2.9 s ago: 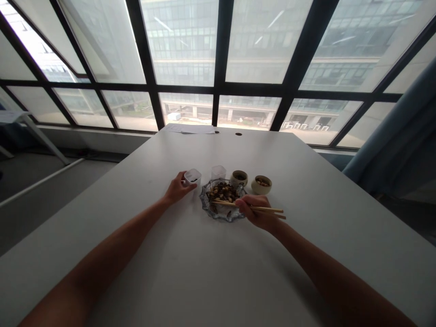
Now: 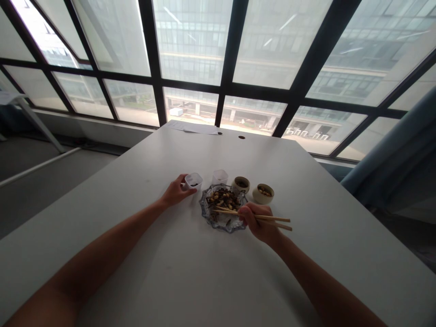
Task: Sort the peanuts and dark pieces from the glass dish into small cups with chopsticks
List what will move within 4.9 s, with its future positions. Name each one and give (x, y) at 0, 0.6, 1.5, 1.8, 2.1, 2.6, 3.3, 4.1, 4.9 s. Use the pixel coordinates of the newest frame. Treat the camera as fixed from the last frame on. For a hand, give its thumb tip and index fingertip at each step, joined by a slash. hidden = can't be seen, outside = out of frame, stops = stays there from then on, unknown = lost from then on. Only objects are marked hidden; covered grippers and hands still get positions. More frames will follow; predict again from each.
pair of wooden chopsticks: (252, 217) (262, 215) (261, 209) (262, 204) (266, 203) (269, 203) (234, 187) (262, 201) (258, 206)
right hand: (244, 207)/(243, 220) (252, 206)/(252, 219) (256, 199)/(250, 209) (264, 192)/(255, 202) (273, 190)/(259, 200) (278, 192)/(260, 200) (228, 179)/(226, 191) (253, 191)/(251, 203) (249, 198)/(248, 209)

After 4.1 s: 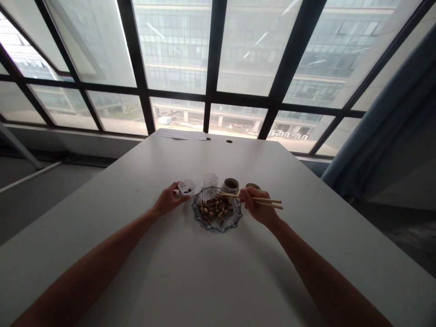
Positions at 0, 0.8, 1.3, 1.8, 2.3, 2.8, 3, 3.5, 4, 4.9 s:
pair of wooden chopsticks: (250, 199) (246, 204) (249, 204) (244, 212) (255, 207) (250, 210) (253, 208) (245, 212) (250, 201) (268, 192)
left hand: (189, 196)/(184, 184) (189, 195)/(184, 186) (189, 196)/(184, 186) (189, 196)/(184, 186) (189, 196)/(184, 186) (189, 196)/(184, 186) (189, 196)/(184, 186) (189, 196)/(184, 186) (189, 197)/(185, 183) (188, 188)/(176, 175)
right hand: (241, 190)/(240, 202) (237, 197)/(238, 208) (242, 192)/(242, 208) (240, 198)/(237, 213) (252, 194)/(245, 206) (242, 200)/(239, 212) (249, 197)/(242, 209) (235, 204)/(237, 215) (255, 186)/(247, 200) (277, 179)/(267, 190)

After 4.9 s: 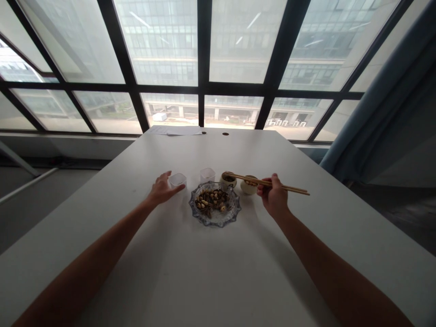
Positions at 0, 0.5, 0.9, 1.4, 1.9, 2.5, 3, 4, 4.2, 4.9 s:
pair of wooden chopsticks: (266, 183) (288, 180) (278, 183) (261, 182) (245, 195) (251, 197) (257, 192) (251, 200) (246, 202) (252, 193)
pale peanut: (227, 174) (240, 168) (229, 170) hidden hidden hidden hidden hidden hidden hidden
left hand: (185, 185)/(173, 173) (212, 178)/(209, 161) (214, 179)/(214, 159) (213, 178)/(211, 161) (196, 178)/(193, 169) (181, 189)/(172, 175) (182, 190)/(175, 176) (184, 192)/(179, 177) stops
right hand: (275, 170)/(265, 181) (293, 166)/(277, 177) (284, 170)/(268, 181) (260, 168)/(250, 181) (235, 189)/(241, 204) (238, 189)/(242, 200) (246, 183)/(245, 191) (242, 191)/(242, 200) (236, 194)/(238, 204) (252, 181)/(244, 190)

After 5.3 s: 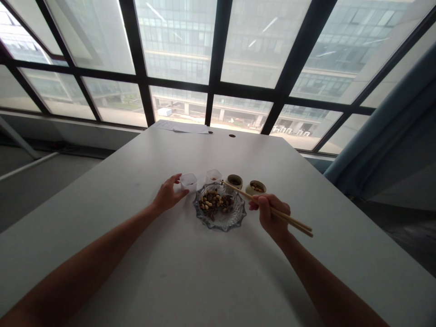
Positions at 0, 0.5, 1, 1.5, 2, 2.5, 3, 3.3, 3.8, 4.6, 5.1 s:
pair of wooden chopsticks: (266, 207) (278, 198) (277, 198) (284, 200) (259, 207) (264, 204) (253, 213) (258, 213) (255, 208) (252, 225) (279, 195)
small dark piece: (222, 183) (241, 175) hidden hidden hidden hidden hidden hidden hidden hidden hidden
left hand: (186, 191)/(181, 174) (238, 186)/(232, 168) (241, 189)/(234, 178) (222, 176)/(220, 166) (190, 188)/(181, 171) (189, 190)/(182, 174) (189, 190)/(182, 175) (189, 190)/(183, 175) (189, 191)/(182, 174) (189, 193)/(184, 177) (199, 181)/(188, 164)
right hand: (259, 197)/(254, 200) (275, 187)/(269, 191) (272, 188)/(266, 192) (278, 183)/(268, 202) (253, 193)/(246, 209) (260, 190)/(250, 201) (243, 202)/(241, 214) (249, 201)/(244, 212) (253, 195)/(245, 206) (248, 217)/(239, 221) (287, 183)/(270, 191)

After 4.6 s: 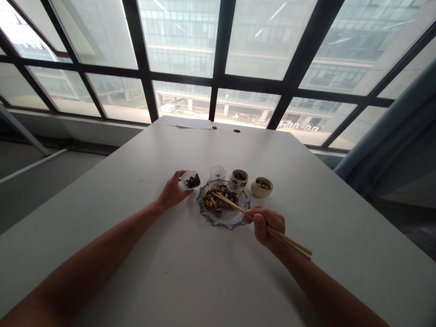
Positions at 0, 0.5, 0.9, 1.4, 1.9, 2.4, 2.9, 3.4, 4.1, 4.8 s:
pair of wooden chopsticks: (260, 223) (288, 193) (300, 194) (288, 190) (274, 203) (275, 199) (268, 202) (272, 195) (265, 215) (280, 203)
small dark piece: hidden (239, 173) (254, 170) (249, 170) hidden hidden hidden hidden hidden hidden
left hand: (193, 189)/(188, 173) (204, 177)/(192, 160) (247, 185)/(237, 175) (249, 184)/(242, 171) (240, 175)/(234, 163) (195, 178)/(189, 164) (195, 180)/(185, 166) (195, 183)/(185, 167) (196, 182)/(186, 168) (220, 176)/(214, 158)
right hand: (255, 216)/(245, 219) (298, 179)/(279, 188) (303, 181)/(286, 187) (287, 180)/(277, 185) (261, 190)/(256, 208) (270, 185)/(261, 197) (258, 191)/(255, 202) (279, 180)/(265, 192) (261, 206)/(252, 213) (280, 191)/(267, 196)

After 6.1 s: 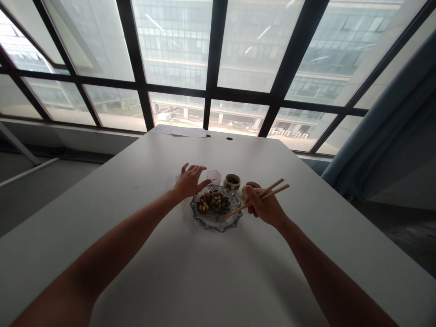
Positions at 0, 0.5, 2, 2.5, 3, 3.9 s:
pair of wooden chopsticks: (256, 200) (263, 201) (253, 200) (249, 199) (251, 198) (274, 193)
left hand: (210, 180)/(208, 170) (190, 185)/(181, 172) (189, 190)/(185, 174) (191, 190)/(185, 175) (195, 183)/(187, 167) (219, 179)/(215, 162)
right hand: (247, 184)/(246, 203) (255, 189)/(250, 200) (260, 187)/(249, 196) (255, 187)/(247, 197) (259, 185)/(251, 196) (285, 181)/(270, 189)

